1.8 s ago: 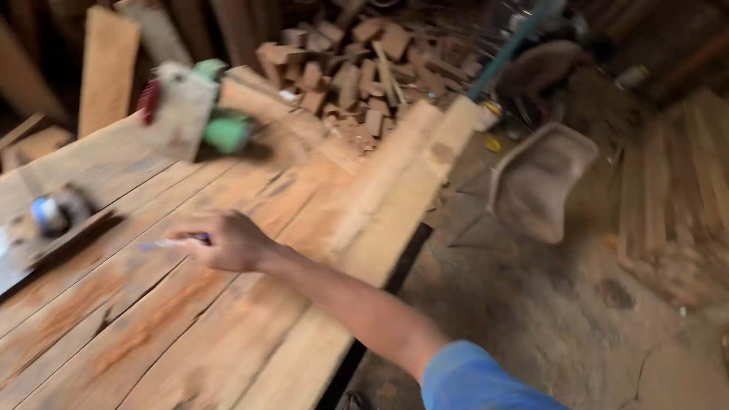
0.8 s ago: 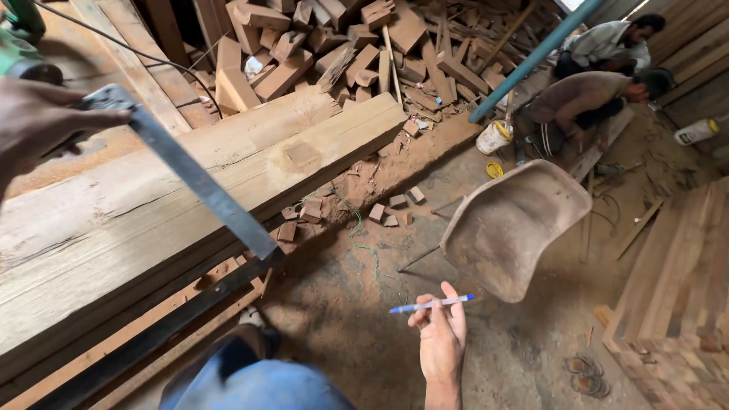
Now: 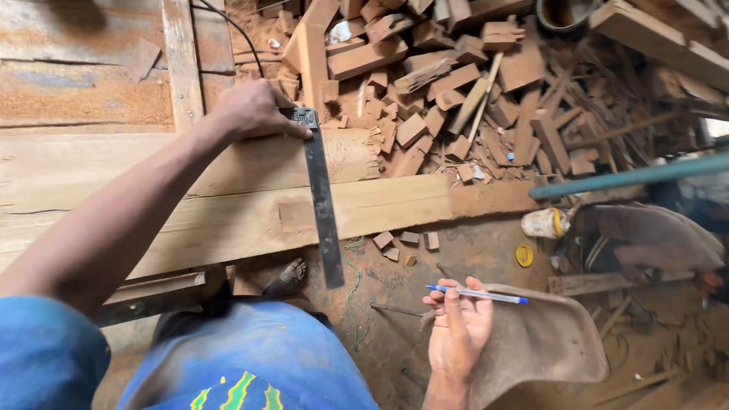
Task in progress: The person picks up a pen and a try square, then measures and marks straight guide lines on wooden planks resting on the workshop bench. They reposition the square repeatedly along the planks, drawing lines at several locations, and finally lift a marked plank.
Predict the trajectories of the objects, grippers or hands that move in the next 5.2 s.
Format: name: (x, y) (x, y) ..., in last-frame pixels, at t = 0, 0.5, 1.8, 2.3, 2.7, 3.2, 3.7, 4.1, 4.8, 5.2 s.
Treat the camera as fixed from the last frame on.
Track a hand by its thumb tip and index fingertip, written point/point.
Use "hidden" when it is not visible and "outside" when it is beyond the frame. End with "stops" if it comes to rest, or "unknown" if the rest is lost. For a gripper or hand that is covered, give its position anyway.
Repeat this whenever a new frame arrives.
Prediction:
blue and clear ballpoint pen: (477, 294) (467, 240) (364, 217) (358, 214) (362, 235) (370, 261) (391, 231) (379, 219) (366, 214) (362, 211)
left hand: (306, 141)/(287, 116) (305, 167)/(285, 111) (308, 162)/(289, 110) (308, 164)/(291, 111) (309, 156)/(290, 107) (307, 158)/(291, 110) (313, 161)/(295, 113) stops
right hand: (454, 296)/(471, 280) (447, 247)/(455, 234) (347, 210)/(347, 194) (342, 206)/(341, 188) (345, 227)/(340, 207) (354, 255)/(349, 239) (374, 224)/(368, 208) (364, 212)/(360, 196) (351, 206)/(350, 189) (350, 203)/(347, 184)

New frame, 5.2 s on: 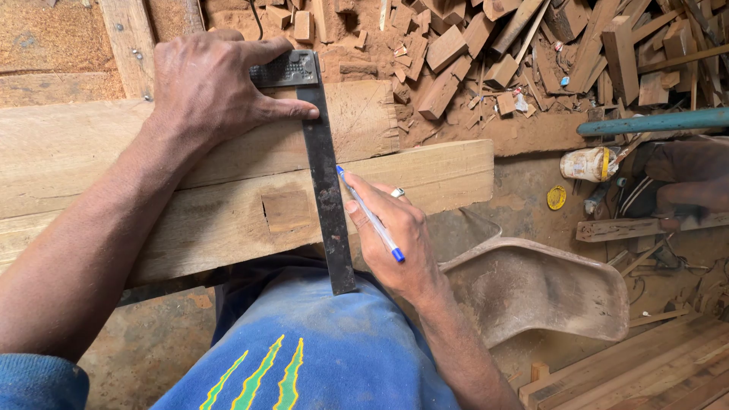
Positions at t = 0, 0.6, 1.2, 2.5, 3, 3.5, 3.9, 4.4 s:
blue and clear ballpoint pen: (370, 213) (383, 274) (383, 182) (450, 263) (452, 216) (441, 200) (435, 197) (446, 257)
metal try square with dark blade: (322, 159) (324, 157) (320, 159) (354, 161) (376, 156) stops
left hand: (308, 125)/(283, 47) (307, 124)/(280, 44) (305, 126)/(277, 43) (342, 124)/(315, 49) (369, 125)/(344, 50) (364, 126)/(341, 53) (368, 123)/(344, 52) (361, 123)/(338, 50)
right hand: (353, 202)/(350, 172) (364, 265)/(357, 233) (357, 188)/(352, 182) (424, 253)/(419, 232) (435, 205)/(427, 183) (424, 189)/(418, 166) (416, 189)/(413, 163) (427, 245)/(414, 220)

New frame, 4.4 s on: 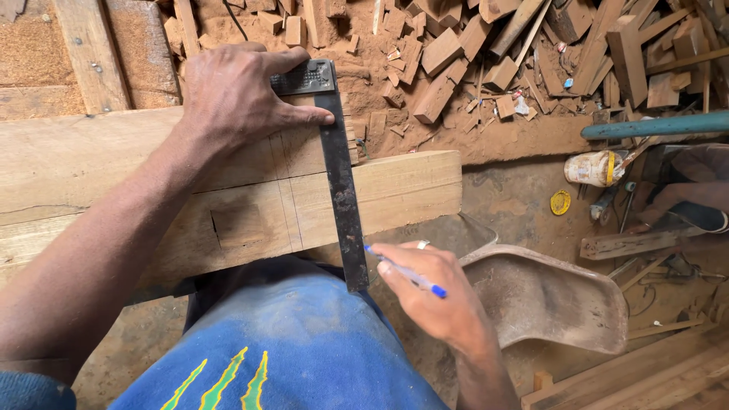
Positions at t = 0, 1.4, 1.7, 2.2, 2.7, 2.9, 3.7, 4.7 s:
blue and clear ballpoint pen: (406, 272) (411, 226) (425, 288) (329, 381) (324, 297) (319, 286) (303, 262) (326, 292)
metal try square with dark blade: (338, 163) (64, 209) (236, 286) (277, 270) (281, 268) (282, 262) (281, 266) (286, 258)
left hand: (321, 133)/(299, 58) outside (218, 282)/(151, 278) (276, 263)/(268, 250) (277, 259)/(281, 245) (277, 254)/(276, 242) (275, 259)/(273, 250) (270, 254)/(268, 242)
right hand: (385, 260)/(375, 233) (374, 215)/(371, 210) (381, 280)/(380, 271) outside/(340, 332) (322, 306)/(323, 269) (319, 296)/(316, 264) (311, 269)/(303, 249) (326, 297)/(318, 274)

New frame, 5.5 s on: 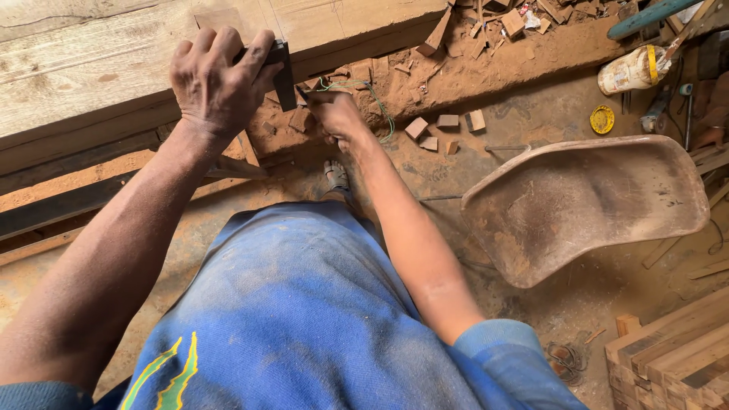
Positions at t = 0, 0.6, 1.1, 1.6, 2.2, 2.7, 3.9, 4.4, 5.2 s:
blue and clear ballpoint pen: (310, 104) (310, 106) (369, 103) (384, 134) (369, 113) (348, 92) (584, 30) (422, 60) (404, 80)
metal try square with dark blade: (284, 72) (282, 74) (294, 71) (335, 60) (338, 58) (337, 56) outside (352, 10) (318, 51)
left hand: (270, 69)/(259, 45) (272, 70)/(261, 45) (287, 67)/(280, 36) (328, 56)/(326, 21) (327, 59)/(324, 28) (326, 56)/(323, 28) outside (392, 112)/(393, 70) (318, 65)/outside
right hand: (314, 107)/(305, 98) (313, 109)/(304, 110) (369, 104)/(357, 90) (382, 124)/(370, 115) (368, 108)/(359, 112) (357, 97)/(345, 102) (608, 22)/outside (402, 62)/(389, 59) (380, 84)/(369, 85)

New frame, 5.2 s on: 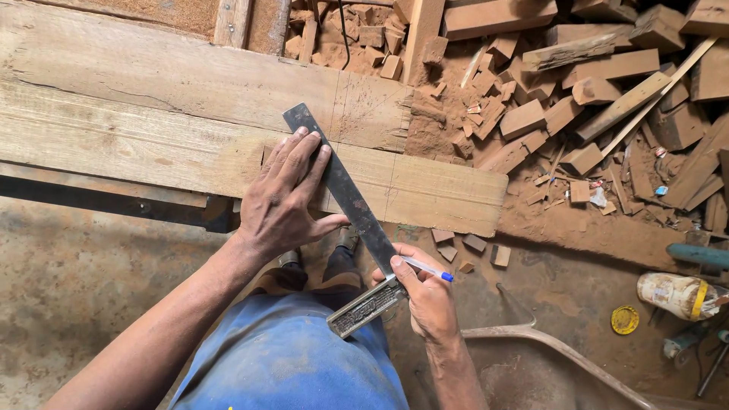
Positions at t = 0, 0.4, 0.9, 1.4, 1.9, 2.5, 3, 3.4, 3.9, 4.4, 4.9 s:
blue and clear ballpoint pen: (419, 266) (421, 266) (425, 264) (427, 262) (415, 265) (376, 169) (384, 185) (431, 213) (380, 174) (441, 282) (293, 274)
metal try square with dark blade: (354, 206) (354, 206) (356, 204) (357, 206) (355, 208) (355, 214) (353, 212) (348, 210) (350, 213) (349, 213) (135, 147)
left hand: (346, 221)/(325, 149) (347, 222)/(327, 148) (351, 218)/(327, 149) (351, 221)/(327, 148) (347, 223)/(324, 151) (347, 227)/(321, 153) (346, 227)/(320, 154) (347, 227)/(319, 155) (344, 228)/(318, 155) (341, 233)/(316, 158) (264, 297)/(257, 278)
right hand: (395, 261)/(388, 247) (395, 260)/(388, 248) (398, 258)/(390, 247) (399, 256)/(390, 247) (399, 261)/(393, 249) (354, 167)/(350, 148) (362, 186)/(350, 171) (403, 220)/(389, 210) (361, 175)/(351, 160) (403, 283)/(392, 279) (264, 258)/(263, 236)

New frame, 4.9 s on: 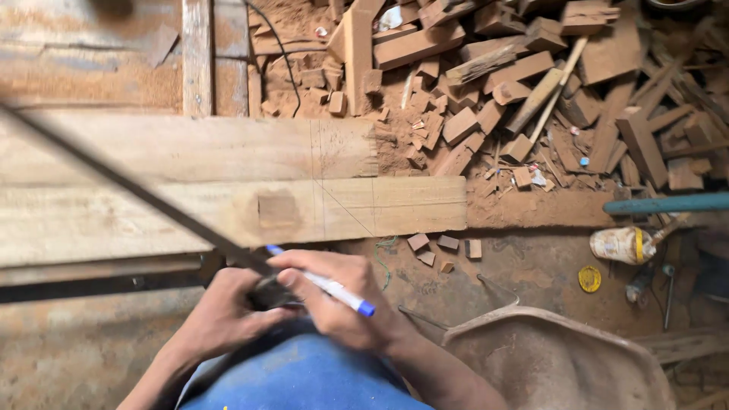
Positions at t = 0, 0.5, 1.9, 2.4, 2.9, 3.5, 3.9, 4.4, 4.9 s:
blue and clear ballpoint pen: (320, 281) (241, 242) (197, 187) (193, 182) (194, 180) (193, 182) (194, 186) (192, 183) (188, 181)
metal try square with dark blade: (160, 205) outside (2, 269) outside outside outside outside outside outside
left hand: (292, 316)/(280, 302) (7, 217)/outside (49, 271)/(12, 269) unknown
right hand: (294, 273)/(286, 257) (209, 213)/(220, 205) (193, 148)/(206, 150) (188, 141)/(207, 145) (191, 142)/(209, 145) (190, 143)/(207, 145) (192, 147)/(209, 149) (190, 143)/(207, 146) (188, 143)/(204, 145)

